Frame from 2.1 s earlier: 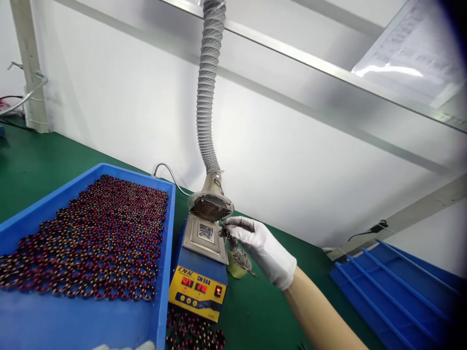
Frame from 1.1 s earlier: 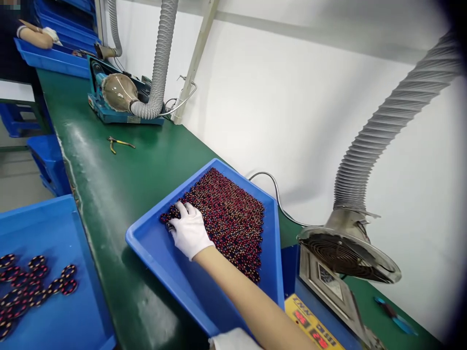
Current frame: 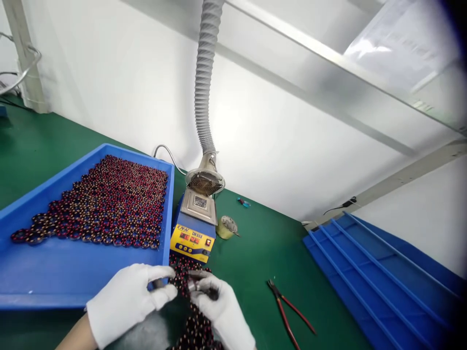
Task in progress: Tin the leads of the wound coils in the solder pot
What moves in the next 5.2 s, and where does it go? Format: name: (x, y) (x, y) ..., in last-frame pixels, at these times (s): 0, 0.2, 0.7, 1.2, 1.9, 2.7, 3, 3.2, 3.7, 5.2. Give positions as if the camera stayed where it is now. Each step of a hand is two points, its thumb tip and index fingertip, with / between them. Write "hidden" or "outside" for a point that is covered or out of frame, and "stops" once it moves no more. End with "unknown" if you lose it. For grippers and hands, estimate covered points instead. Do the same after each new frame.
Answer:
wound coil with red and copper wire: (182, 284) (213, 261) (238, 240) (231, 242) (223, 233) (221, 232) (225, 230) (225, 229) (226, 230) (221, 237)
left hand: (173, 287)/(177, 277) (201, 275)/(212, 236) (224, 239)/(243, 229) (227, 239)/(237, 236) (212, 234)/(228, 222) (224, 234)/(235, 221) (215, 224)/(219, 227) (216, 224)/(218, 216) (205, 222)/(214, 219) (210, 239)/(224, 238)
right hand: (187, 292)/(191, 294) (224, 264)/(218, 244) (246, 231)/(232, 219) (242, 233)/(237, 238) (223, 233)/(225, 222) (217, 236)/(214, 225) (235, 234)/(224, 222) (235, 231)/(228, 219) (233, 232)/(228, 221) (230, 237)/(218, 224)

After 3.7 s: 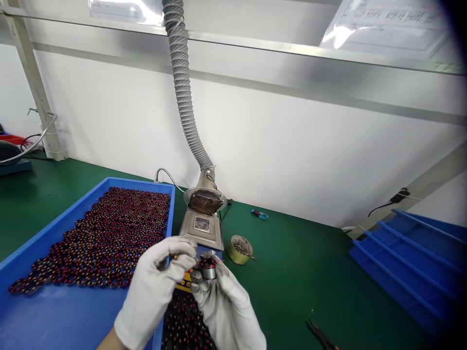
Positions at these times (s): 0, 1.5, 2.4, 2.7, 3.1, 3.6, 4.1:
wound coil with red and copper wire: (208, 268) (201, 279) (206, 287) (206, 286) (204, 274) (203, 278) (200, 280)
left hand: (184, 258)/(192, 255) (189, 282)/(204, 279) (175, 275)/(180, 276) (191, 287)/(205, 291) (201, 277)/(208, 250) (193, 271)/(198, 256) (196, 263)/(199, 250)
right hand: (216, 271)/(212, 255) (209, 280)/(201, 260) (211, 283)/(204, 265) (217, 286)/(211, 261) (198, 285)/(217, 287) unknown

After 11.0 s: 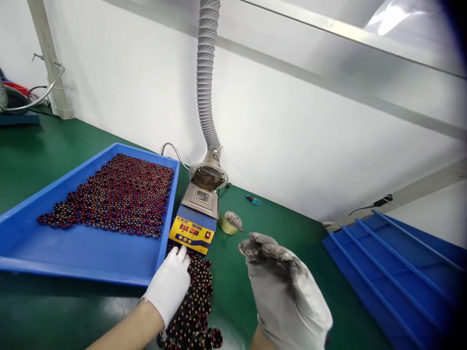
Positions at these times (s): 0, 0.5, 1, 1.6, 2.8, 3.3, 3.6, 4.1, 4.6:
wound coil with red and copper wire: hidden (235, 237) (221, 237) (220, 237) hidden (211, 243) (221, 231) (215, 243) (216, 243)
left hand: (184, 275)/(189, 273) (228, 238)/(236, 238) (218, 244)/(226, 228) (213, 237)/(222, 227) (210, 238)/(221, 232) (210, 235)/(221, 235) (202, 229)/(208, 213) (208, 234)/(215, 238) (208, 241)/(218, 240)
right hand: (293, 261)/(275, 256) (243, 235)/(237, 224) (228, 238)/(226, 224) (238, 235)/(236, 222) (219, 238)/(214, 223) (218, 238)/(216, 224) (232, 233)/(224, 225) (223, 240)/(217, 225) (225, 244)/(216, 225)

